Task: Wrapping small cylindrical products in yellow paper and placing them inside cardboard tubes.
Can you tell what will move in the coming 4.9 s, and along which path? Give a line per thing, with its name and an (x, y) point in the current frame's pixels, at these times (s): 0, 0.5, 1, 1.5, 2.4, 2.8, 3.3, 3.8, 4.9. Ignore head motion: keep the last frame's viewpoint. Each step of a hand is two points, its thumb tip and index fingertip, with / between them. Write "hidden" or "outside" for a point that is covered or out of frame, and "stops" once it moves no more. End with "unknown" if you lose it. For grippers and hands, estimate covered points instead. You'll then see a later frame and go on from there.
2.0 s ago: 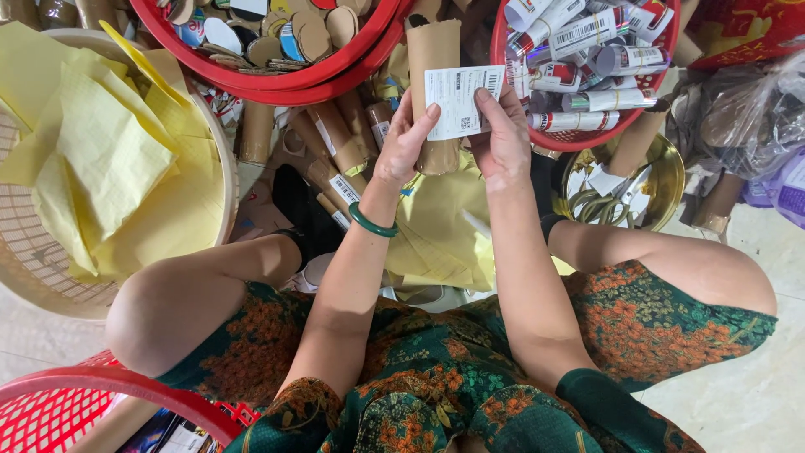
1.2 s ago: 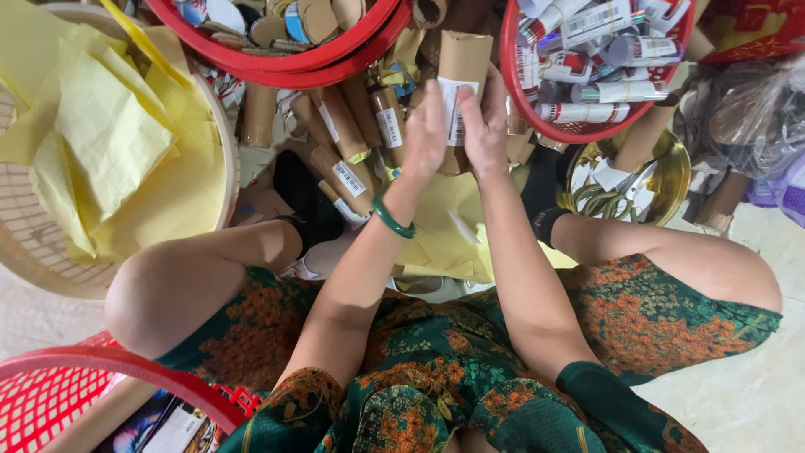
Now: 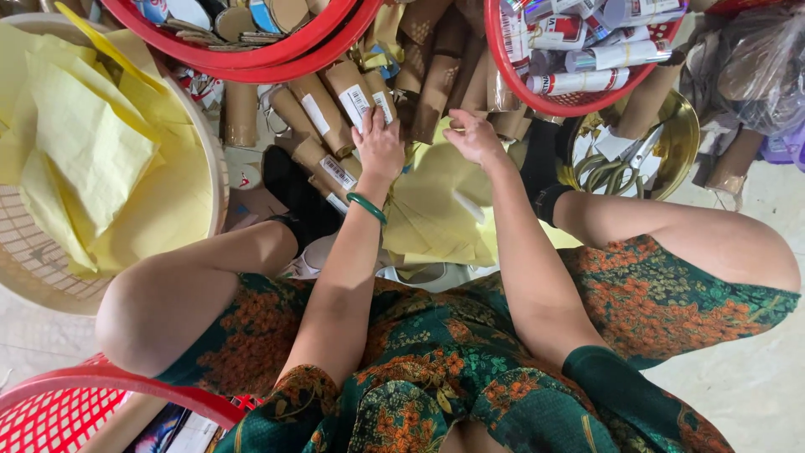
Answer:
brown cardboard tube: (350, 94) (347, 102) (328, 122) stops
white barcode label: (356, 106) (351, 111) (329, 130) stops
red shiny foil roll: hidden hidden outside (471, 59) (452, 82) (392, 42) (375, 30) (370, 32) (433, 44)
white barcode label: hidden hidden hidden (472, 51) (483, 25) (488, 14) (426, 48) (420, 47) (448, 68)
left hand: (399, 138)/(398, 116) (394, 145)/(388, 138) (379, 161)/(372, 148) (465, 68)/(472, 50) (465, 118)/(441, 67) (427, 81)/(411, 52) (429, 60)/(410, 36) (422, 59)/(405, 37) (446, 75)/(419, 41)
right hand: (446, 132)/(453, 111) (493, 77)/(484, 76) (549, 22)/outside (471, 100)/(483, 88) (493, 81)/(479, 44) (496, 50)/(498, 48) (478, 60)/(461, 70) (453, 90)/(454, 90) (451, 76)/(455, 80)

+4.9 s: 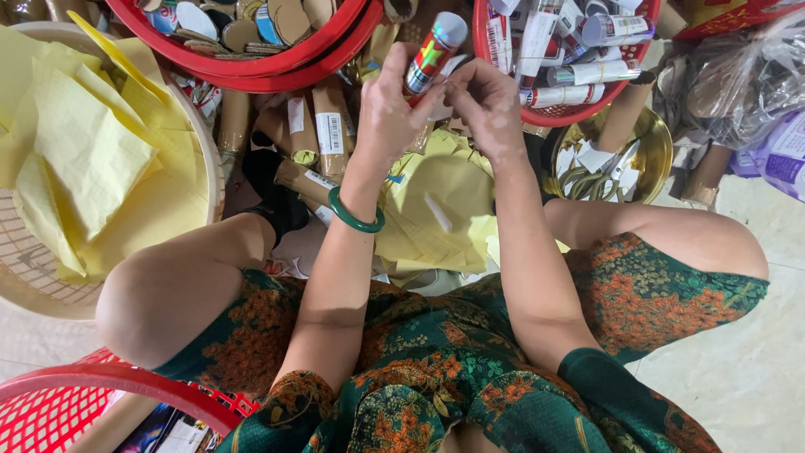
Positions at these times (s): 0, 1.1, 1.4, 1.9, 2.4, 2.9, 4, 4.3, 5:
red shiny foil roll: (433, 55) (351, 40) (416, 60) (433, 107) (416, 96) (403, 87) (352, 107) (338, 114) (401, 119)
white barcode label: (447, 78) (388, 29) (462, 57) (522, 66) (512, 75) (472, 82) (397, 88) (375, 95) (376, 116)
brown cardboard tube: hidden hidden hidden (447, 101) (450, 93) (445, 80) (402, 75) (373, 91) (367, 121)
left hand: (445, 84)/(421, 52) (382, 50)/(351, 27) (443, 85)/(423, 62) (443, 133)/(420, 116) (442, 116)/(432, 98) (434, 117)/(430, 91) (385, 133)/(370, 101) (371, 132)/(355, 108) (419, 136)/(406, 130)
right hand: (449, 86)/(453, 90) (438, 101)/(433, 98) (482, 65)/(476, 60) (543, 61)/(549, 64) (536, 67)/(540, 58) (485, 80)/(499, 67) (395, 51)/(388, 47) (423, 68)/(415, 69) (460, 151)/(470, 137)

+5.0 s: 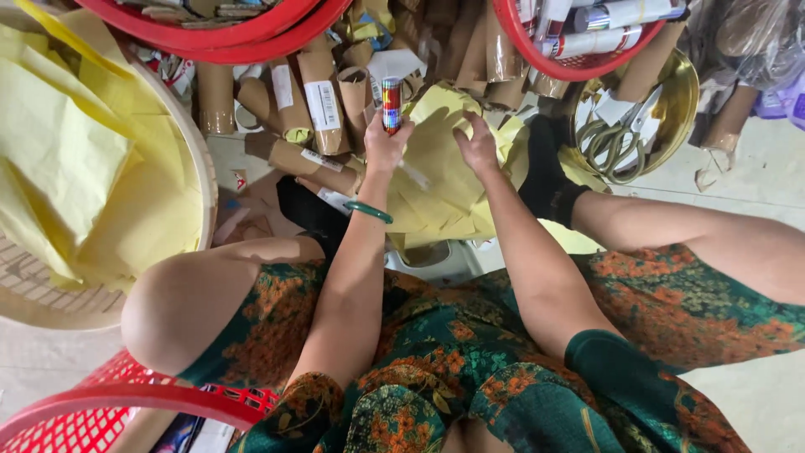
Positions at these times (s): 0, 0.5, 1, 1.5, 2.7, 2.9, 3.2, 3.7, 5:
red shiny foil roll: (391, 106) (401, 126) (398, 129) (404, 106) (427, 97) (444, 136) (490, 111) hidden hidden
yellow paper sheet: (438, 164) (438, 164) (445, 160) (435, 101) (390, 71) (408, 64) (460, 57) (425, 88) (392, 94)
left hand: (412, 123)/(397, 117) (403, 120)/(407, 131) (398, 121)/(401, 129) (391, 93)/(410, 98) (428, 100)/(420, 80) (423, 105)/(426, 81) (346, 81)/(341, 53) (394, 87)/(408, 68) (384, 84)/(392, 70)
right hand: (457, 130)/(468, 114) (461, 164)/(480, 129) (468, 141)/(470, 142) (472, 85)/(483, 90) (440, 98)/(436, 66) (448, 102)/(456, 54) (511, 76)/(503, 36) (415, 115)/(441, 57) (416, 136)/(409, 117)

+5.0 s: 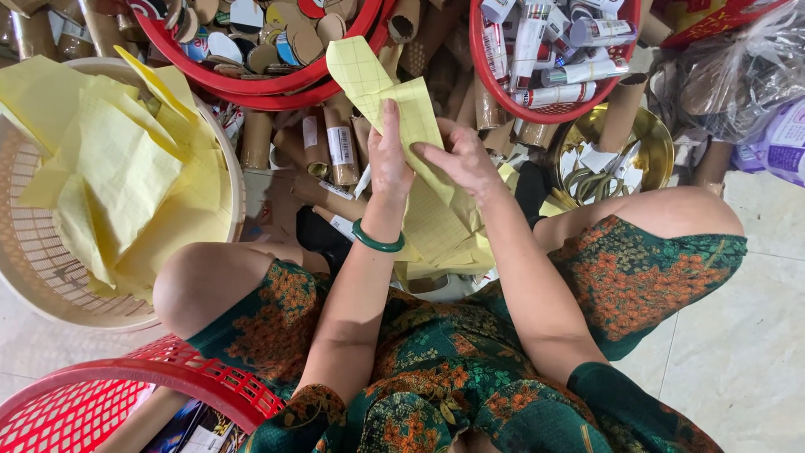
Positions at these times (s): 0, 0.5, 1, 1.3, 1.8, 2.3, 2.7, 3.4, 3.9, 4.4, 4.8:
white barcode label: (372, 146) (372, 146) (372, 146) (372, 146) (372, 146) (372, 146) (372, 146) (390, 174) hidden hidden hidden
brown cardboard tube: (364, 140) (364, 140) (364, 140) (364, 140) (364, 140) (364, 140) (364, 140) (388, 150) (420, 169) (421, 173) (426, 172)
yellow paper sheet: (396, 113) (369, 111) (389, 130) (373, 121) (356, 119) (359, 91) (443, 131) (480, 105) (477, 108) (426, 152) (431, 164)
left hand: (390, 106)/(398, 97) (395, 102)/(388, 94) (371, 100)/(380, 105) (376, 98)/(378, 103) (356, 96)/(360, 101) (402, 121)/(381, 107) (464, 169)/(428, 117) (377, 146)/(380, 143) (423, 185)/(418, 155) (424, 187)/(405, 136) (426, 188)/(417, 140)
right hand: (417, 151)/(411, 135) (422, 155)/(421, 125) (432, 139)/(423, 125) (421, 147)/(419, 132) (421, 148)/(421, 128) (423, 133)/(415, 121) (446, 163)/(439, 144) (470, 128)/(475, 104) (468, 115)/(474, 103) (424, 164)/(426, 136) (438, 162)/(447, 148)

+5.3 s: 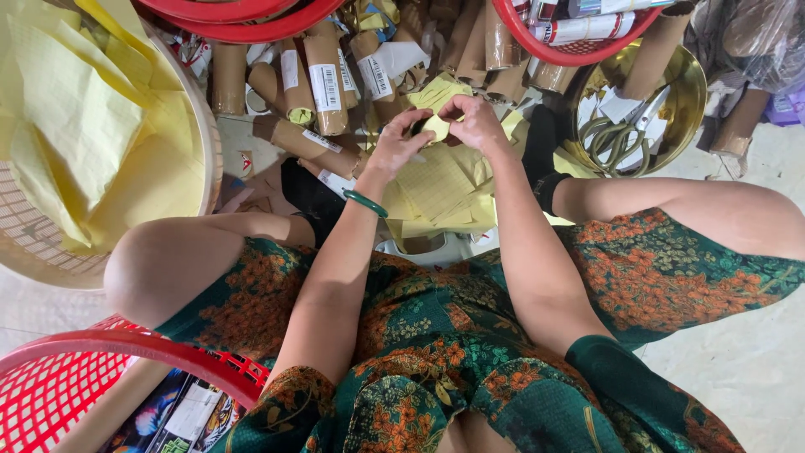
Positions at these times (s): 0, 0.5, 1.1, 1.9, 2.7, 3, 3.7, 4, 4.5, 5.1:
brown cardboard tube: (430, 132) (416, 139) (425, 133) (427, 110) (363, 63) (360, 76) stops
yellow paper sheet: (435, 127) (414, 137) (426, 127) (432, 96) hidden hidden hidden hidden hidden hidden
silver shiny foil roll: hidden hidden hidden hidden hidden hidden (436, 59) (431, 73) (442, 68) (450, 77)
curled white label: hidden hidden hidden hidden hidden hidden (436, 46) (429, 55) (448, 54) (466, 49)
left hand: (431, 135)/(429, 111) (409, 135)/(414, 125) (427, 116)/(424, 114) (420, 101)/(428, 92) (400, 125)/(399, 87) (444, 116)/(436, 86) (432, 53)/(443, 47) (432, 67)/(441, 60) (452, 74)/(443, 54) (468, 81)/(454, 40)
right hand: (445, 123)/(441, 117) (421, 128)/(428, 128) (433, 126)/(435, 113) (436, 99)/(444, 96) (466, 68)/(464, 60) (540, 15)/outside (460, 80)/(462, 68) (446, 95)/(451, 81) (528, 20)/outside (472, 60)/(478, 26)

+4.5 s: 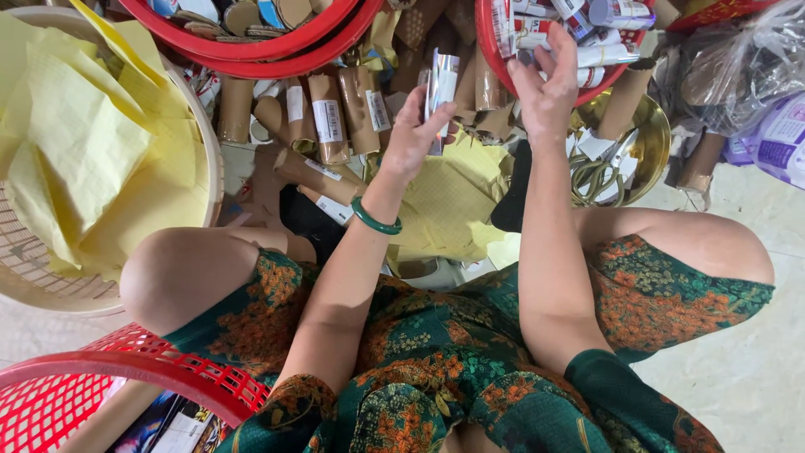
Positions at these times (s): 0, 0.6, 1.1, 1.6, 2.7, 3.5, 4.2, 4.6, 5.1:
silver shiny foil roll: (440, 101) (447, 108) (440, 108) (419, 119) (393, 127) (388, 83) (411, 107) (417, 110) (444, 88)
curled white label: (445, 88) (462, 84) (527, 41) hidden hidden hidden hidden hidden hidden
yellow paper sheet: (453, 195) (453, 195) (453, 195) (453, 195) (443, 182) (430, 134) (409, 125) (416, 119) (403, 113)
left hand: (449, 106)/(441, 88) (464, 112)/(451, 77) (438, 93)/(442, 85) (419, 109)/(427, 110) (397, 120)/(390, 115) (399, 95)/(380, 77) (413, 97)/(426, 89) (415, 103)/(409, 93) (423, 121)/(418, 97)
right hand: (517, 62)/(554, 23) (467, 94)/(473, 65) (553, 58)/(566, 43) (451, 124)/(452, 117) (447, 154)/(449, 150) (470, 101)/(474, 108) (465, 105)/(432, 112) (464, 98)/(436, 93) (442, 113)/(433, 94)

